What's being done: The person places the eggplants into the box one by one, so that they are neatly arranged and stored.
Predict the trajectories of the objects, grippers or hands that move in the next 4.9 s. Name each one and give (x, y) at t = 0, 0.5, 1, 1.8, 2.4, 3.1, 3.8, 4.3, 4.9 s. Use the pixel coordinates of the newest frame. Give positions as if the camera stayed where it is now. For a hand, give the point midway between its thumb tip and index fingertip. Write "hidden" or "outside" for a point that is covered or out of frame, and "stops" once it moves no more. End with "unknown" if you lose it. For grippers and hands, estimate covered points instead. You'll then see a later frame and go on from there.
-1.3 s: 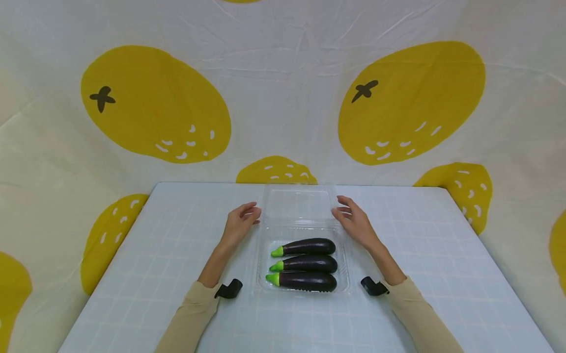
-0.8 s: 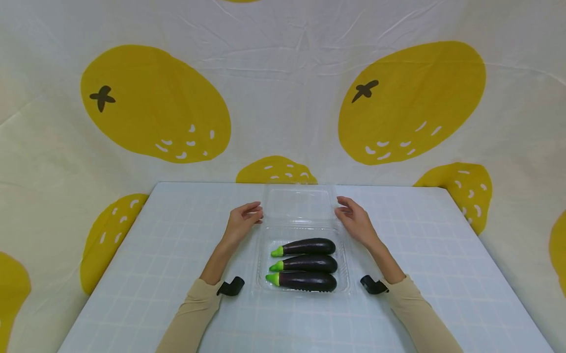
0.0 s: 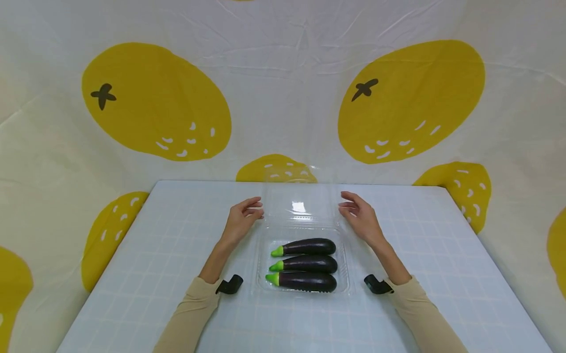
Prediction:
clear plastic clamshell box lid: (300, 196) (302, 190) (303, 189) (305, 193) (305, 199) (305, 213) (308, 221) (306, 230) (305, 242)
left hand: (260, 205) (261, 205) (260, 205) (259, 204) (255, 204) (248, 214) (252, 224) (252, 231) (253, 244)
right hand: (341, 202) (344, 199) (347, 200) (351, 206) (352, 216) (363, 224) (365, 229) (360, 236) (355, 253)

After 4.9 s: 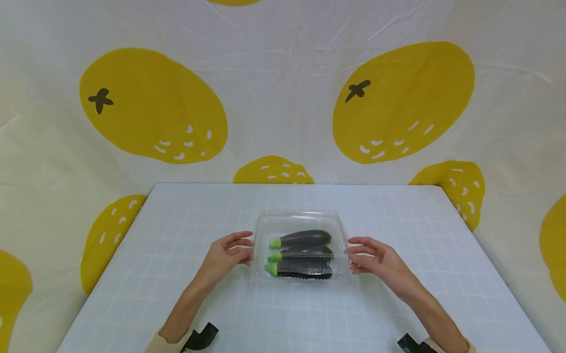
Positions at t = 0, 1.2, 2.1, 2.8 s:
left hand: (250, 244) (253, 275) (253, 284) (253, 284)
right hand: (350, 252) (349, 278) (347, 287) (348, 287)

